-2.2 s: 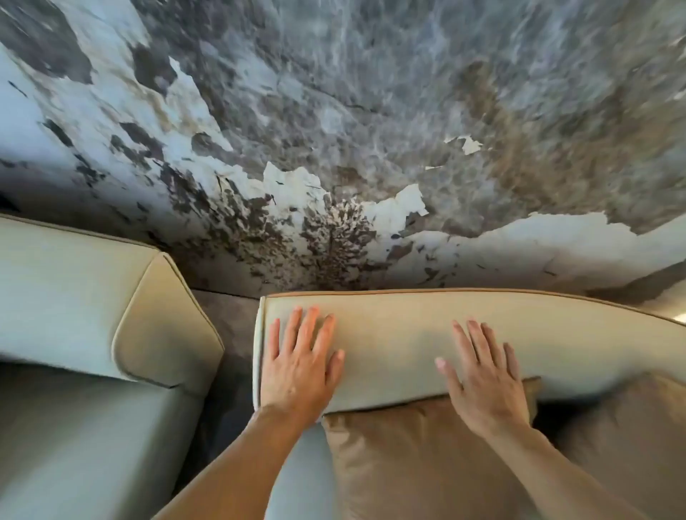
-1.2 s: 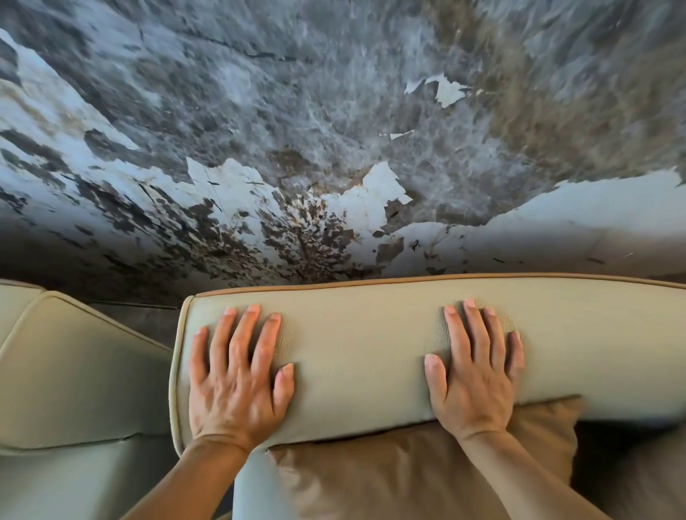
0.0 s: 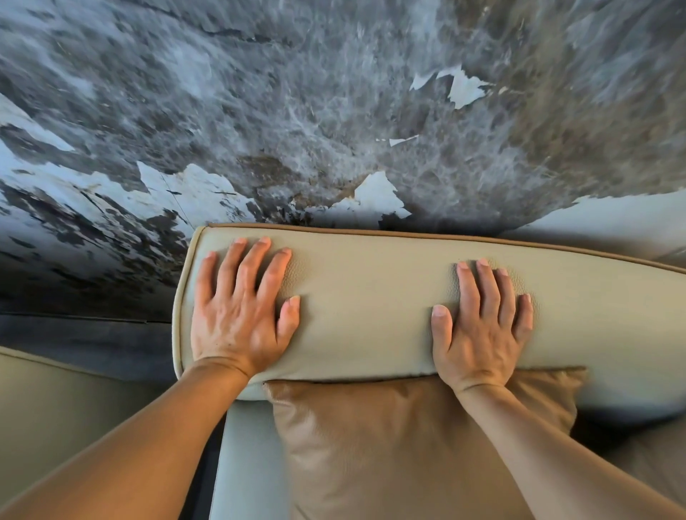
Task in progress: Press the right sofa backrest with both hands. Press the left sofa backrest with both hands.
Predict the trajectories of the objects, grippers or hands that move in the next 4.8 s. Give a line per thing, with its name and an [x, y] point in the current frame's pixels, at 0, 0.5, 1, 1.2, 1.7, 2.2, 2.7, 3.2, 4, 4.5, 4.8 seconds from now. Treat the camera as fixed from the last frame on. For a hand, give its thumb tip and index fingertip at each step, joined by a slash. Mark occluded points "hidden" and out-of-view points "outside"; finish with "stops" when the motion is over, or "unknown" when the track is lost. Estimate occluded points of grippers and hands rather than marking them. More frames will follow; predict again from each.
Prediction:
cream leather chaise sofa section: [418, 359] [419, 336] [417, 338] [415, 338] [460, 327] [374, 382] stops
left hand: [290, 290]/[273, 249] [302, 256]/[287, 219] [303, 259]/[288, 221] [303, 258]/[288, 223] [298, 273]/[288, 230] [212, 436]/[207, 328] outside/[44, 330] outside unknown
right hand: [444, 301]/[469, 266] [445, 274]/[471, 244] [444, 275]/[471, 244] [445, 275]/[471, 244] [440, 286]/[465, 254] [438, 407]/[475, 340] outside/[359, 390] outside/[57, 512] outside outside outside

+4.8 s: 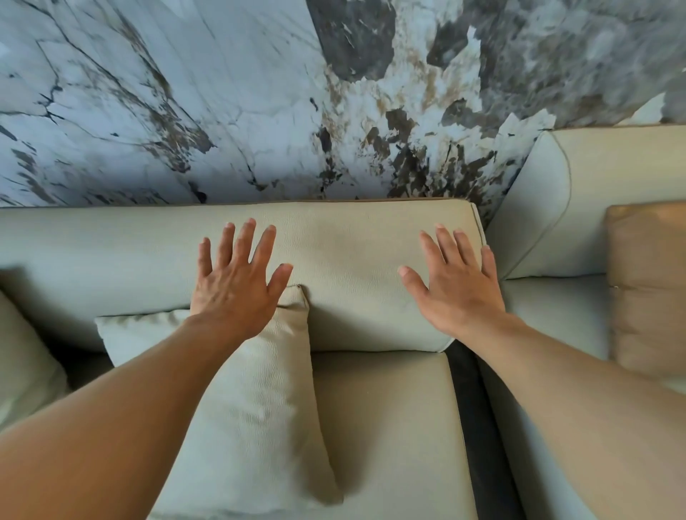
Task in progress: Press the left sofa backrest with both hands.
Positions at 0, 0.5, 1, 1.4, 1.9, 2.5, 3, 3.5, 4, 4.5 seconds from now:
cream leather sofa section with curved arm: [316, 365] [316, 365] [320, 313] [320, 307] [324, 297] [326, 281] [326, 271] [331, 269] [329, 276] [330, 281]
left hand: [285, 264]/[267, 221] [277, 242]/[265, 211] [278, 243]/[264, 215] [279, 236]/[263, 209] [282, 221]/[265, 197] [285, 198]/[268, 176] [285, 188]/[267, 166] [286, 189]/[268, 166] [286, 189]/[269, 168] [281, 193]/[269, 170]
right hand: [407, 265]/[425, 227] [388, 251]/[406, 218] [387, 259]/[409, 225] [386, 249]/[407, 215] [384, 230]/[404, 197] [380, 201]/[396, 172] [376, 187]/[390, 157] stops

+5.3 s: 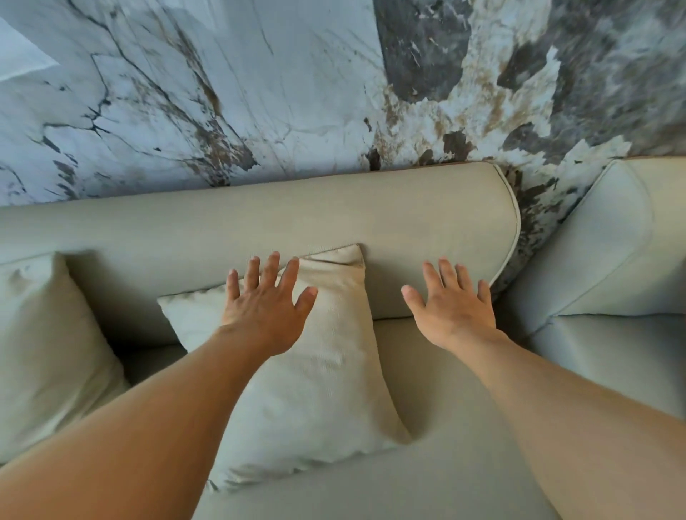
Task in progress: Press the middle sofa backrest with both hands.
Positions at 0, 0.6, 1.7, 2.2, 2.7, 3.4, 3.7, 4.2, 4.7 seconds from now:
cream leather sofa section with curved arm: [375, 343] [375, 343] [375, 343] outside outside outside outside outside outside
left hand: [306, 287]/[290, 253] [69, 325]/[66, 282] outside outside outside outside outside outside outside
right hand: [406, 284]/[425, 258] [230, 303]/[269, 265] outside [14, 255]/[41, 222] [25, 241]/[50, 211] [35, 229]/[59, 200] [42, 221]/[65, 193] [46, 211]/[72, 186] [47, 211]/[74, 187]

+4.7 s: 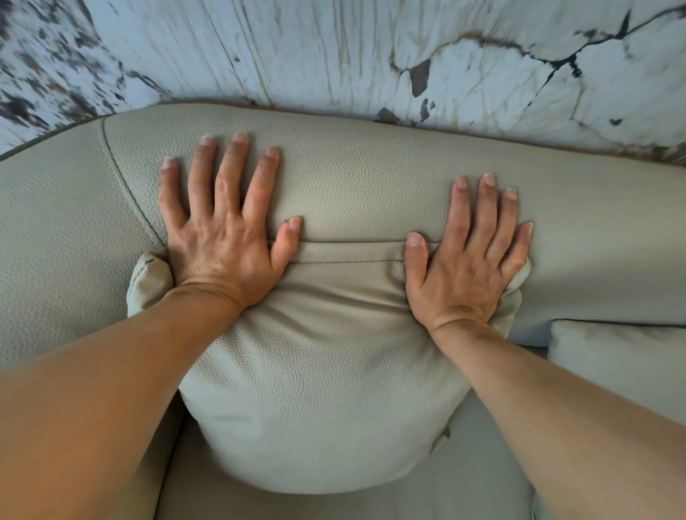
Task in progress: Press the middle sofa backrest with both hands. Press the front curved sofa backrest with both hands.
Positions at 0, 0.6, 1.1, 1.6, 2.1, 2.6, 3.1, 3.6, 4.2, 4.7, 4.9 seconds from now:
left hand: [292, 215]/[261, 146] [289, 216]/[264, 147] [266, 276]/[262, 203] [143, 361]/[217, 242] outside/[156, 363] outside outside outside outside outside outside
right hand: [419, 227]/[469, 182] [418, 232]/[467, 182] [439, 290]/[469, 240] [400, 503]/[488, 436] outside outside outside outside outside outside outside

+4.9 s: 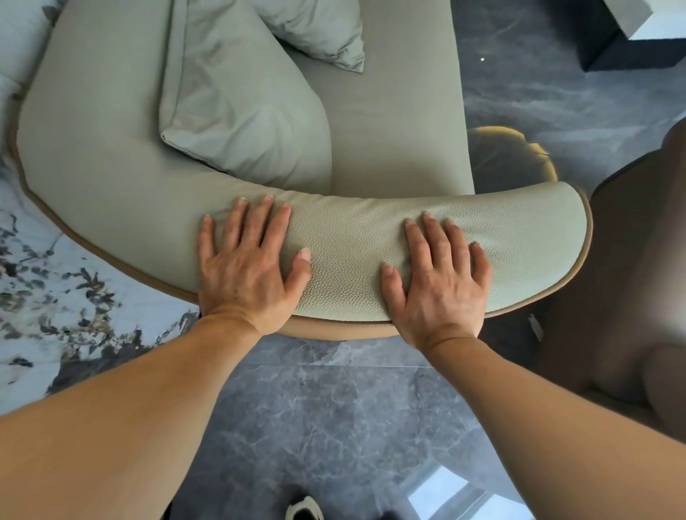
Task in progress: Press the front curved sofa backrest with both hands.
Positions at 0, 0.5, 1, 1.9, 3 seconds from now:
cream leather sofa section with curved arm: [334, 139] [332, 85] [328, 47] outside outside
left hand: [301, 249]/[279, 203] [304, 200]/[283, 161] [306, 146]/[286, 112] [310, 116]/[291, 87] [309, 104]/[291, 73]
right hand: [389, 261]/[415, 220] [387, 212]/[412, 178] [384, 156]/[407, 128] [386, 123]/[409, 97] [385, 118]/[408, 84]

